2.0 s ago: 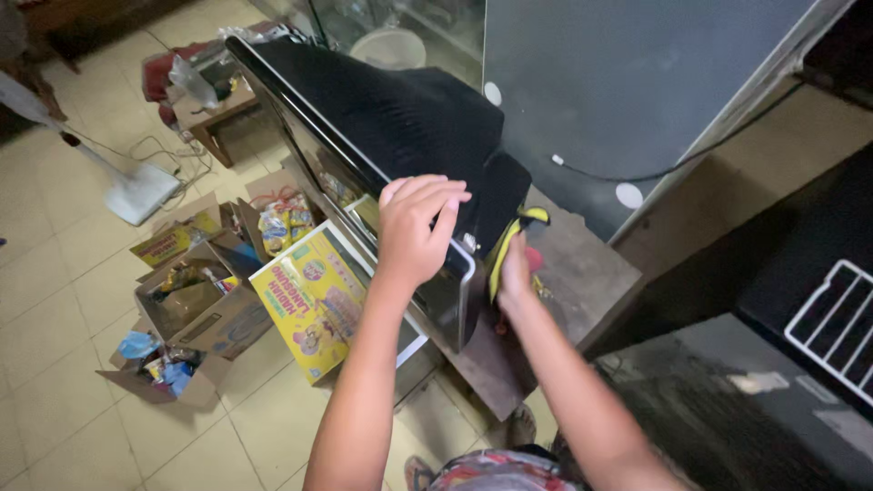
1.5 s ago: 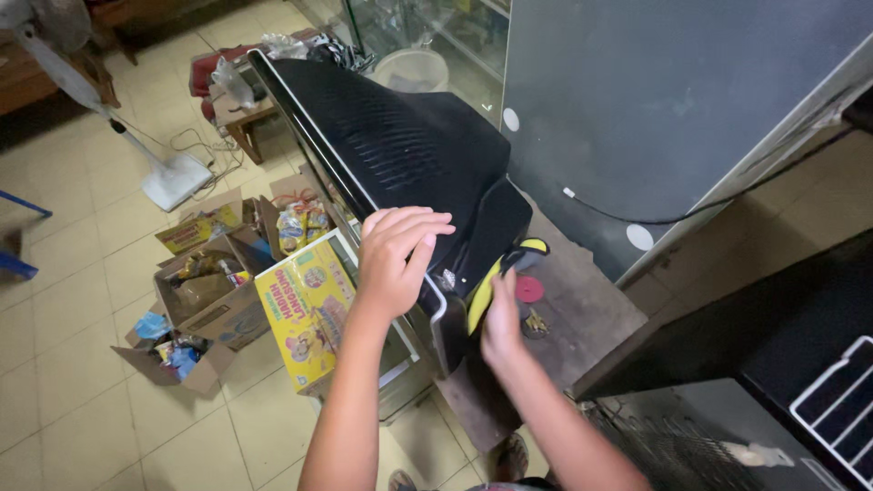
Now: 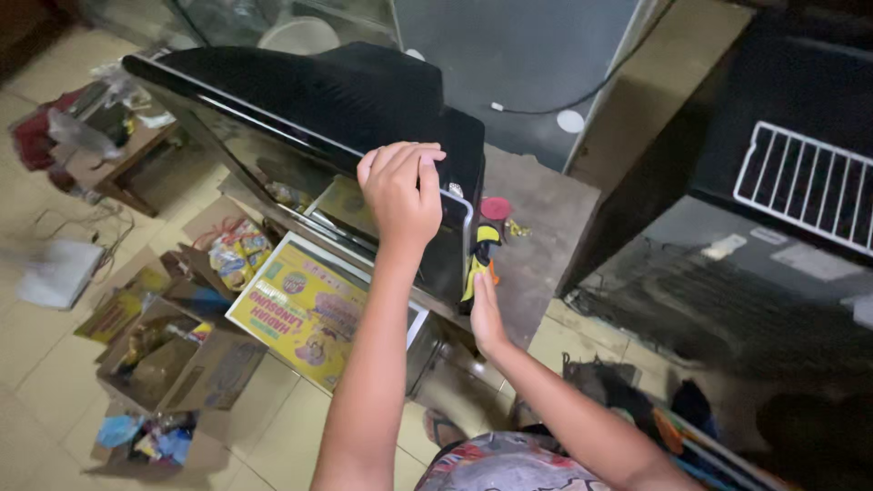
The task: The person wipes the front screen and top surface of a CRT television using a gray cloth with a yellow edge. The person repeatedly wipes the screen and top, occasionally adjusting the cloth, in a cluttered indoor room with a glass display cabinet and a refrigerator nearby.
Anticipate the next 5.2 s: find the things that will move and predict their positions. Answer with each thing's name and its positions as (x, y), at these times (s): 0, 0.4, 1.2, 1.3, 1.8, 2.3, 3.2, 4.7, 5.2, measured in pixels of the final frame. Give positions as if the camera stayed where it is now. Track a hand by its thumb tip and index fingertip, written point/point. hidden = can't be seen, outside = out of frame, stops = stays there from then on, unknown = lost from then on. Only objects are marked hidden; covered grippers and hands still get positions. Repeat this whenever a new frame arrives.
gray and yellow cloth: (482, 259) (476, 186) (473, 181) (470, 178) (480, 202) (478, 185) (484, 233) (468, 299) (481, 261)
left hand: (428, 156)/(440, 156) (418, 157)/(439, 163) (417, 184)/(426, 165) (416, 185)/(426, 165) (420, 189)/(429, 165) (422, 191)/(430, 172) stops
right hand: (480, 272)/(481, 257) (474, 245)/(474, 215) (487, 212)/(472, 189) (487, 210)/(472, 186) (484, 234)/(478, 208) (477, 213)/(464, 189) (479, 250)/(482, 227) (474, 262)/(466, 252) (491, 254)/(479, 240)

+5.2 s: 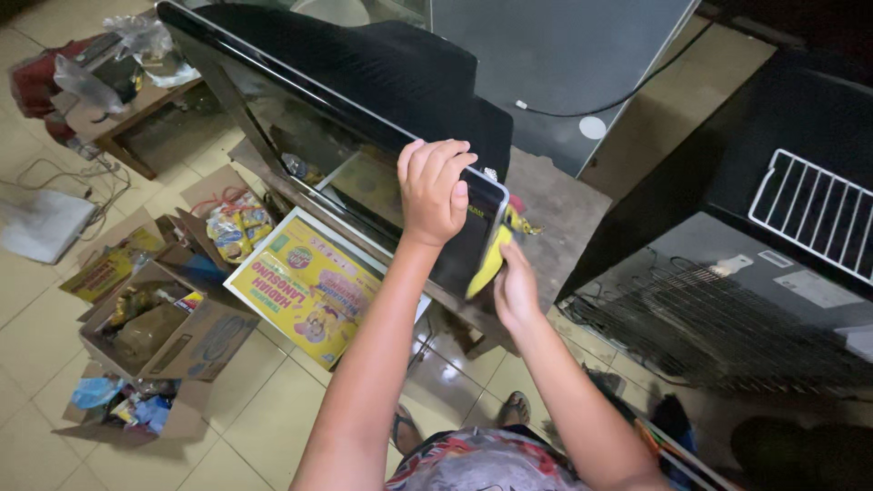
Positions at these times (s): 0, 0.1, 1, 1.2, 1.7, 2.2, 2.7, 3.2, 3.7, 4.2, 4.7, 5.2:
gray and yellow cloth: (495, 255) (514, 198) (501, 151) (493, 161) (475, 152) (457, 147) (432, 143) (422, 132) (412, 121) (409, 136) (437, 160) (415, 148)
left hand: (466, 178)/(472, 155) (466, 178)/(471, 155) (418, 139)/(412, 112) (394, 114)/(384, 92) (384, 121)/(390, 100) (357, 118)/(350, 82) (346, 118)/(348, 81) (336, 114)/(344, 85) (332, 128)/(343, 96) (310, 92)/(311, 58) (315, 92)/(309, 59) (321, 107)/(322, 76)
right hand: (506, 249)/(495, 234) (516, 226)/(506, 204) (478, 209)/(479, 170) (442, 180)/(438, 133) (410, 190)/(398, 140) (413, 169)/(397, 114) (383, 182)/(371, 127) (366, 174)/(364, 123) (348, 138)/(364, 101) (356, 132)/(371, 103) (397, 139)/(416, 118) (391, 135)/(413, 116)

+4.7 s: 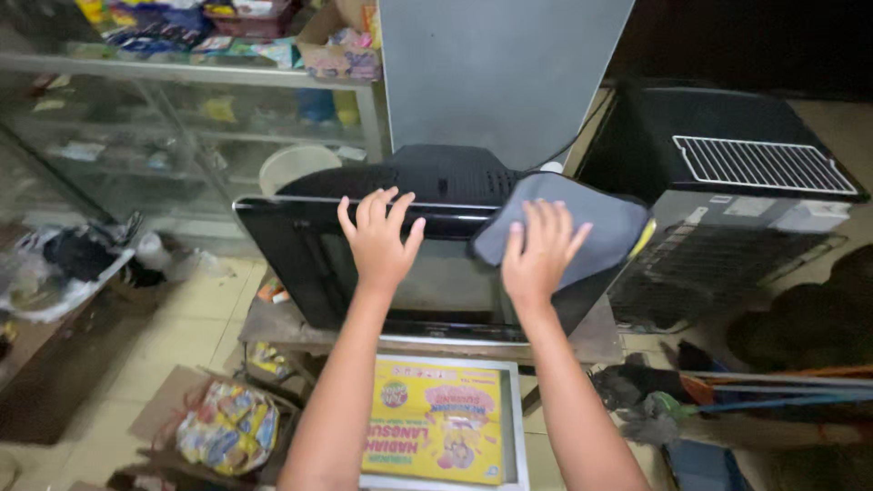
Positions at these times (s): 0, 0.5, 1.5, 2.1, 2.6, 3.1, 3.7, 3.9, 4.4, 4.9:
gray and yellow cloth: (566, 228) (554, 225) (518, 225) (510, 230) (518, 250) (542, 303) (532, 286) (416, 281) (423, 311) (405, 300)
left hand: (421, 221)/(408, 197) (420, 233)/(418, 207) (338, 234)/(340, 199) (351, 244)/(347, 204) (356, 232)/(352, 201) (502, 224)/(497, 187) (363, 185)/(354, 155) (366, 200)/(359, 176) (364, 230)/(357, 197) (367, 233)/(362, 199)
right hand: (515, 227)/(526, 205) (515, 226)/(531, 203) (471, 238)/(487, 210) (487, 223)/(506, 203) (508, 246)/(533, 223) (523, 274)/(559, 271) (488, 265)/(527, 251) (362, 276)/(392, 258) (399, 301)/(432, 300) (365, 281)/(404, 280)

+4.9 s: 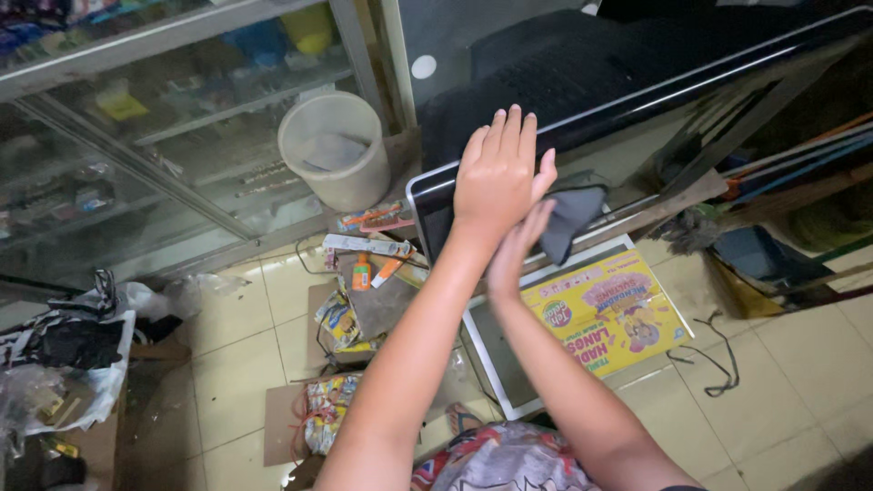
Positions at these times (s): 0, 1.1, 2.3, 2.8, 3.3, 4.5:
gray and yellow cloth: (562, 218) (653, 177) (683, 141) (653, 152) (647, 170) (589, 212)
left hand: (549, 155)/(526, 117) (536, 147)/(523, 117) (533, 168)/(522, 124) (526, 170)/(522, 133) (527, 184)/(529, 144) (499, 193)/(490, 143)
right hand: (508, 218)/(543, 199) (634, 153)/(666, 142) (622, 158)/(674, 118) (590, 173)/(638, 133) (641, 149)/(680, 133) (577, 210)/(615, 187)

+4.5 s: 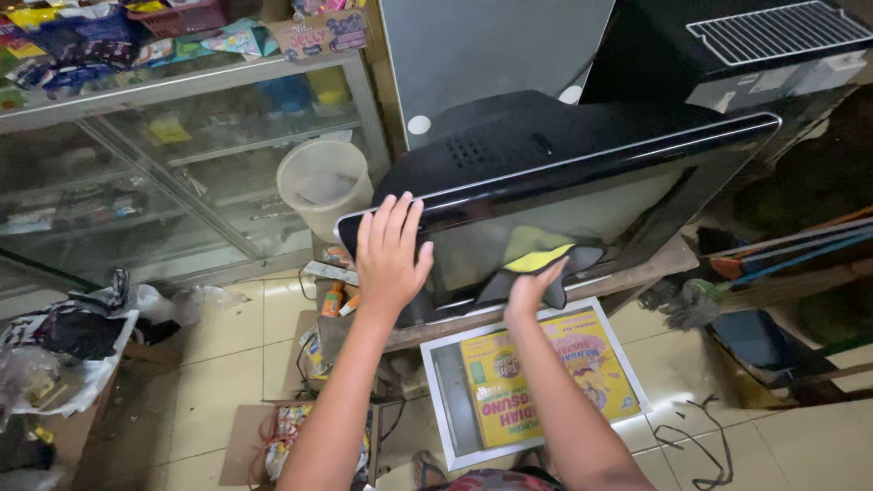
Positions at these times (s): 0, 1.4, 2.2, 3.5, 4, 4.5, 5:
gray and yellow cloth: (542, 269) (532, 250) (593, 240) (536, 231) (591, 227) stops
left hand: (428, 244)/(417, 201) (433, 233)/(421, 195) (420, 226)/(404, 197) (417, 227)/(411, 197) (416, 225)/(403, 201) (415, 229)/(402, 204) (419, 232)/(410, 202)
right hand: (529, 265)/(568, 247) (511, 254)/(536, 237) (590, 221)/(616, 216) (495, 241)/(529, 217) (547, 242)/(580, 216) (551, 234)/(592, 206) (572, 205)/(598, 192)

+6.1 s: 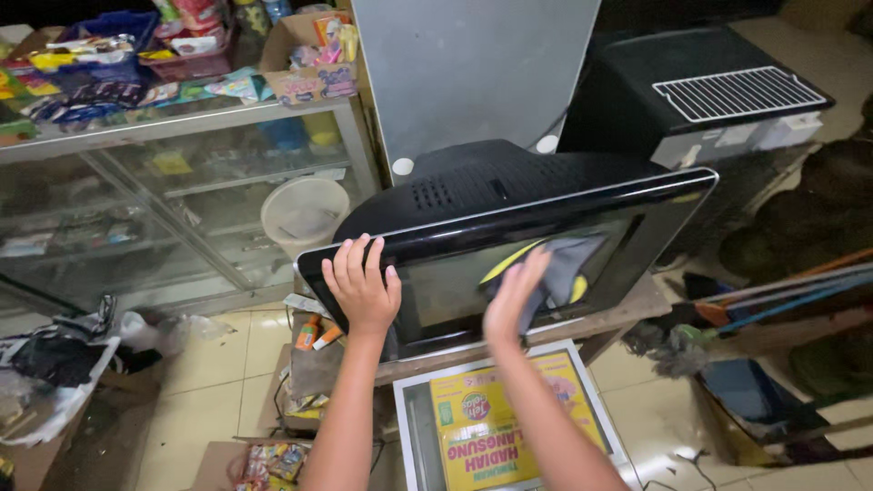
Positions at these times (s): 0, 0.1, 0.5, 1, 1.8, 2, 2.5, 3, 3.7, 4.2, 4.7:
gray and yellow cloth: (548, 270) (521, 284) (541, 270) (526, 255) (525, 206) (503, 210) (463, 236) (427, 224) (431, 213) (425, 216) (437, 222)
left hand: (389, 267)/(378, 241) (390, 267)/(377, 240) (393, 269)/(379, 238) (398, 272)/(384, 239) (394, 267)/(375, 239) (394, 270)/(372, 241) (379, 270)/(360, 237) (372, 273)/(354, 238) (357, 250)/(336, 225) (358, 253)/(342, 230) (387, 250)/(354, 209)
right hand: (516, 269)/(540, 251) (494, 283)/(516, 262) (510, 260)/(539, 245) (481, 249)/(511, 223) (501, 203)/(494, 181) (491, 229)/(483, 207) (443, 242)/(438, 219) (373, 218)/(378, 198) (380, 210)/(393, 194) (369, 217)/(374, 197) (397, 216)/(405, 197)

